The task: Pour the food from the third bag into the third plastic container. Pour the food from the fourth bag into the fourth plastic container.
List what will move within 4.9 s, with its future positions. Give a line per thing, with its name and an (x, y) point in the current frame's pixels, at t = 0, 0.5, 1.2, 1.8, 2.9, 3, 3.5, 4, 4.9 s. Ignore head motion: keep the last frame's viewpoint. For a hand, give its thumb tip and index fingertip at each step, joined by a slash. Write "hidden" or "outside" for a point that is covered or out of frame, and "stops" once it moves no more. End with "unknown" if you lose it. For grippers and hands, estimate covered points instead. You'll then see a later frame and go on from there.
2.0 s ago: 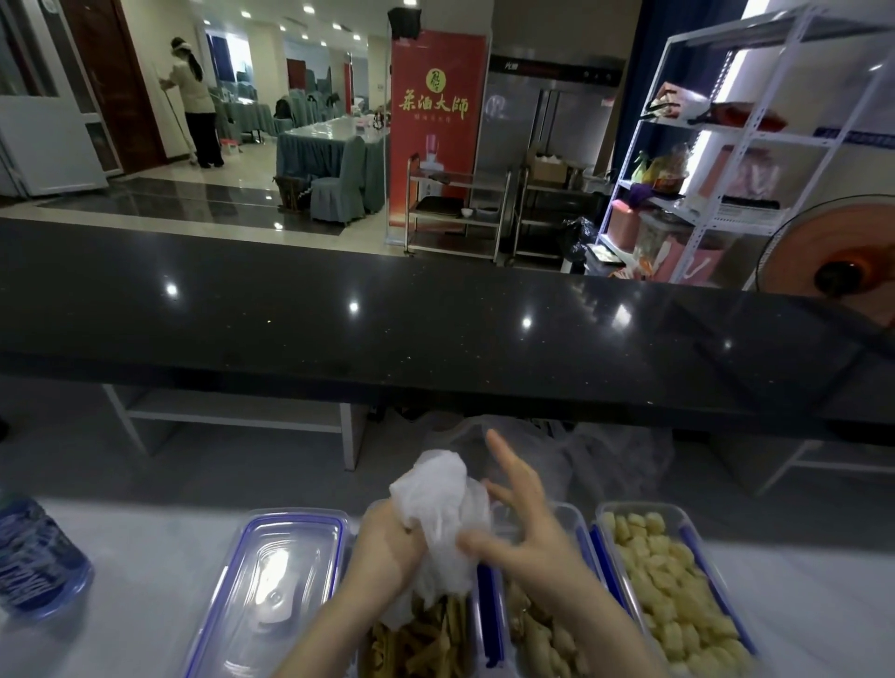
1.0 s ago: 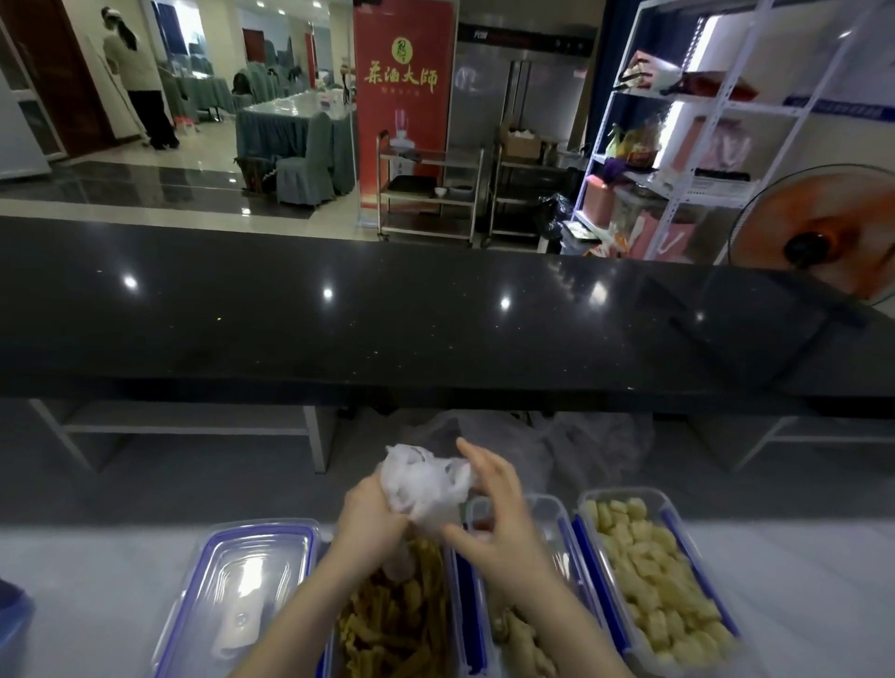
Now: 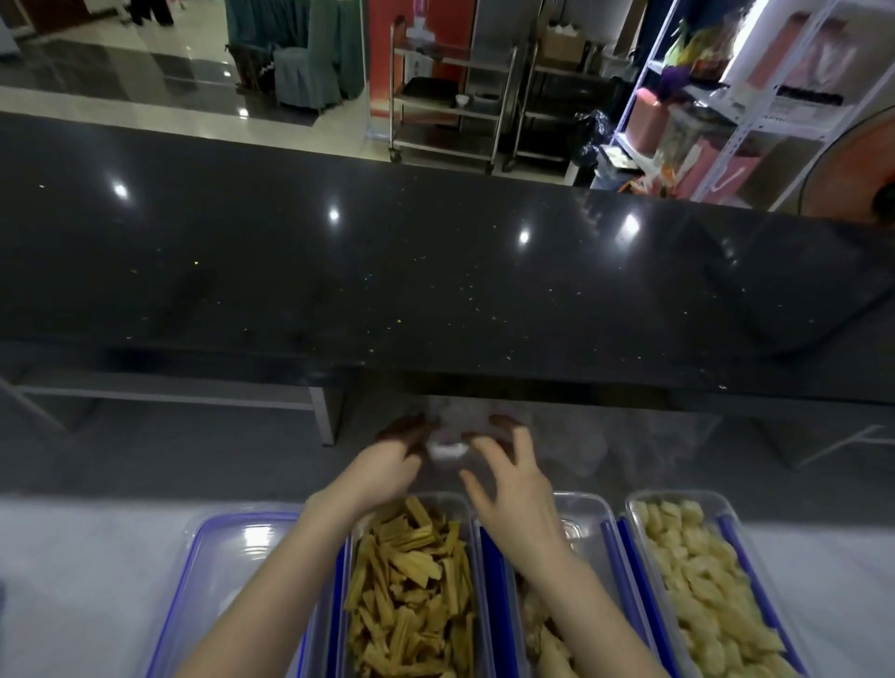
white plastic bag: (450, 439) (435, 427) stops
clear lid with blue rim: (235, 594) (235, 594) (235, 594) (235, 594) (235, 594) (235, 594) (235, 594) (235, 594) (167, 635)
single dried tofu stick: hidden hidden hidden (336, 600) (276, 609) (324, 604) (395, 616) hidden hidden
left hand: (421, 449)/(436, 421) (385, 616)/(374, 538) (363, 677)/(355, 575) outside/(325, 609) (279, 631)/(270, 613) (319, 627)/(315, 611) outside/(407, 653) outside/(368, 584) (229, 664)/(226, 616)
right hand: (460, 474)/(463, 434) (408, 547)/(405, 497) (377, 594)/(398, 520) (367, 619)/(367, 553) (433, 636)/(443, 566) (415, 658)/(424, 579) outside/(407, 619) (382, 657)/(394, 575) (365, 646)/(397, 555)

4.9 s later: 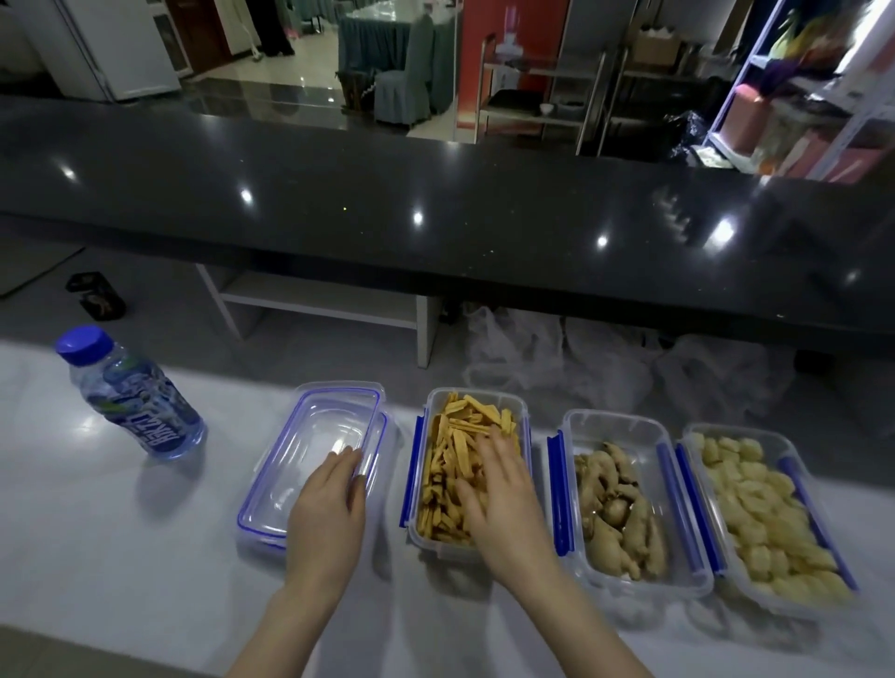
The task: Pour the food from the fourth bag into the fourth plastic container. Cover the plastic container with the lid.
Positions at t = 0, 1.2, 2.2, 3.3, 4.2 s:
plastic container of dried tofu sticks: (468, 472) (468, 472) (468, 472) (437, 483) (437, 478)
clear lid with blue rim: (316, 459) (387, 379) (466, 465) (443, 470) (441, 466)
clear lid with blue rim: hidden (289, 472) (289, 472) (289, 472) (269, 452)
left hand: (357, 481)/(355, 452) (342, 419)/(352, 390) (425, 465)/(417, 449) (409, 456)/(393, 429) (328, 473)/(331, 443)
right hand: (456, 473)/(482, 422) (472, 425)/(488, 390) (512, 461)/(526, 441) (497, 472)/(514, 458) (390, 472)/(399, 429)

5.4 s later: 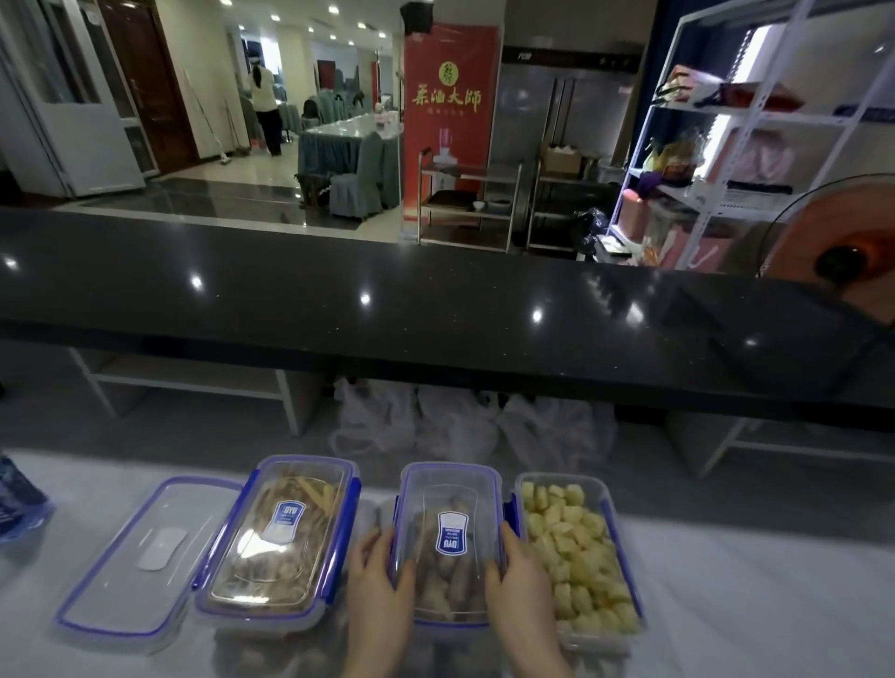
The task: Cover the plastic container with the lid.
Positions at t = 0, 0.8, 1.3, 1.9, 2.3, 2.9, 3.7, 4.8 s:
plastic container of ginger: (447, 552) (420, 563) (423, 571) (425, 568) (420, 575) stops
clear lid with blue rim: (449, 540) (421, 550) (425, 557) stops
clear lid with blue rim: (151, 555) (151, 555) (151, 555) (151, 555) (135, 554) (102, 517) (404, 490) (578, 547)
left hand: (411, 564)/(394, 528) (370, 561)/(365, 530) (382, 579)/(364, 544) (378, 582)/(369, 550) (139, 620)/(154, 585) (93, 569)/(103, 545) (317, 528)/(331, 502) (547, 561)/(525, 527)
right hand: (491, 557)/(493, 516) (455, 562)/(465, 536) (465, 577)/(486, 535) (465, 579)/(477, 536) (285, 584)/(279, 550) (160, 577)/(171, 540) (442, 513)/(462, 483) (622, 551)/(617, 534)

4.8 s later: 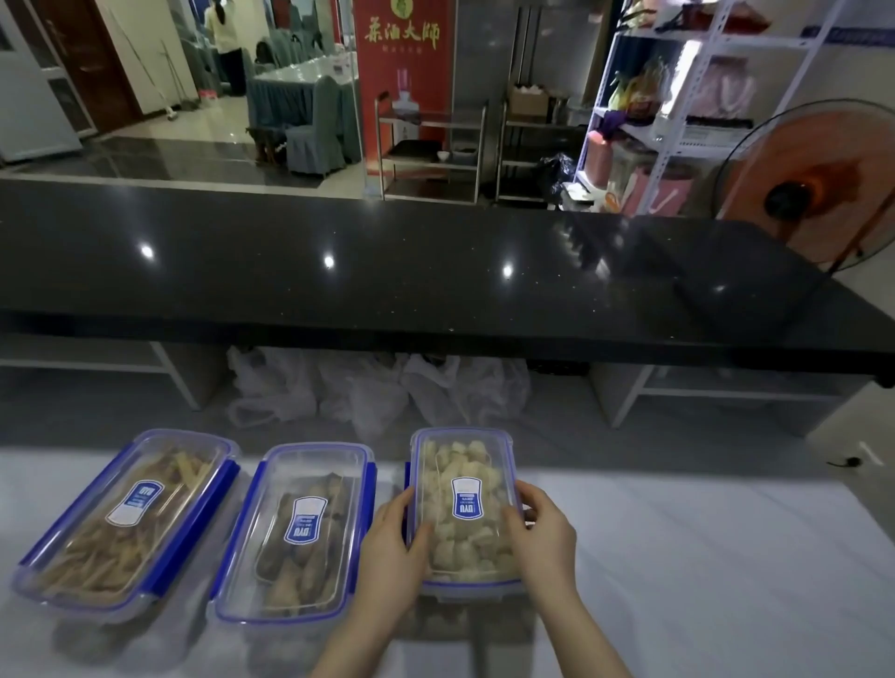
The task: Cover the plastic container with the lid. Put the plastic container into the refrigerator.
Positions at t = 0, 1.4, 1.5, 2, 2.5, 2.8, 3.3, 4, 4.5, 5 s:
plastic container of pale food chunks: (464, 514) (486, 537) (513, 544) outside hidden hidden hidden hidden hidden hidden
clear lid with blue rim: (466, 503) (491, 525) (520, 531) outside hidden hidden hidden hidden hidden hidden
left hand: (429, 521)/(414, 487) (465, 536)/(444, 513) (486, 546)/(467, 512) outside unknown
right hand: (507, 505)/(505, 488) (533, 553)/(547, 523) (564, 568)/(576, 534) outside unknown

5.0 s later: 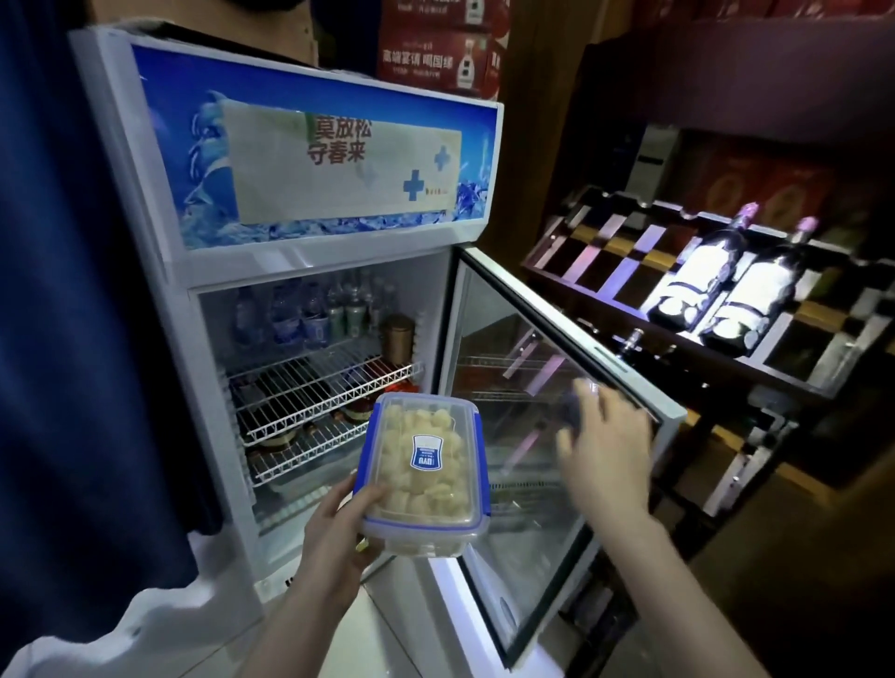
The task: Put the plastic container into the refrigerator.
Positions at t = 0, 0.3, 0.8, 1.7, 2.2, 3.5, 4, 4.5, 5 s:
plastic container of pale food chunks: (424, 475) (372, 441) (328, 397) (275, 380) (261, 366) hidden hidden hidden hidden
clear lid with blue rim: (425, 457) (372, 426) (326, 382) (271, 370) (257, 356) hidden hidden hidden hidden
glass refrigerator door: (538, 447) (488, 383) stops
left hand: (386, 487)/(369, 467) (343, 448)/(332, 435) (270, 391)/(275, 399) (288, 400)/(264, 385) (288, 384)/(256, 367) unknown
right hand: (560, 431)/(579, 387) (407, 417)/(412, 418) (349, 384)/(357, 398) (317, 373)/(318, 371) (305, 380)/(293, 353) outside unknown

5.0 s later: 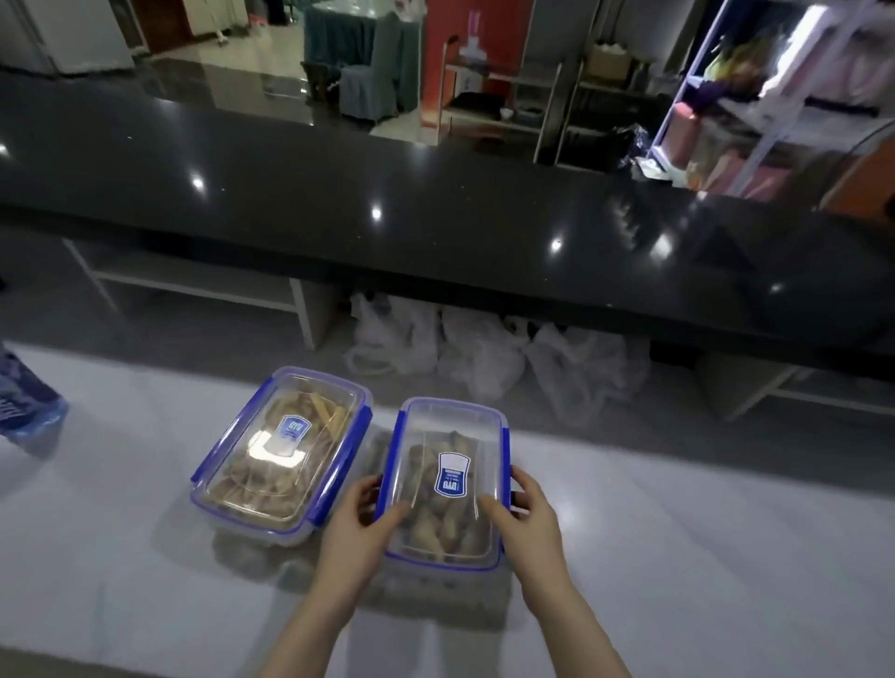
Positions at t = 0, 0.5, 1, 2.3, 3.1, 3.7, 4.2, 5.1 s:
plastic container of ginger: (447, 489) (687, 607) hidden hidden hidden hidden hidden hidden
clear lid with blue rim: (449, 478) (698, 600) hidden hidden hidden hidden hidden hidden
left hand: (408, 507)/(389, 479) (619, 590)/(608, 541) unknown
right hand: (482, 493)/(502, 466) (732, 647)/(775, 624) unknown

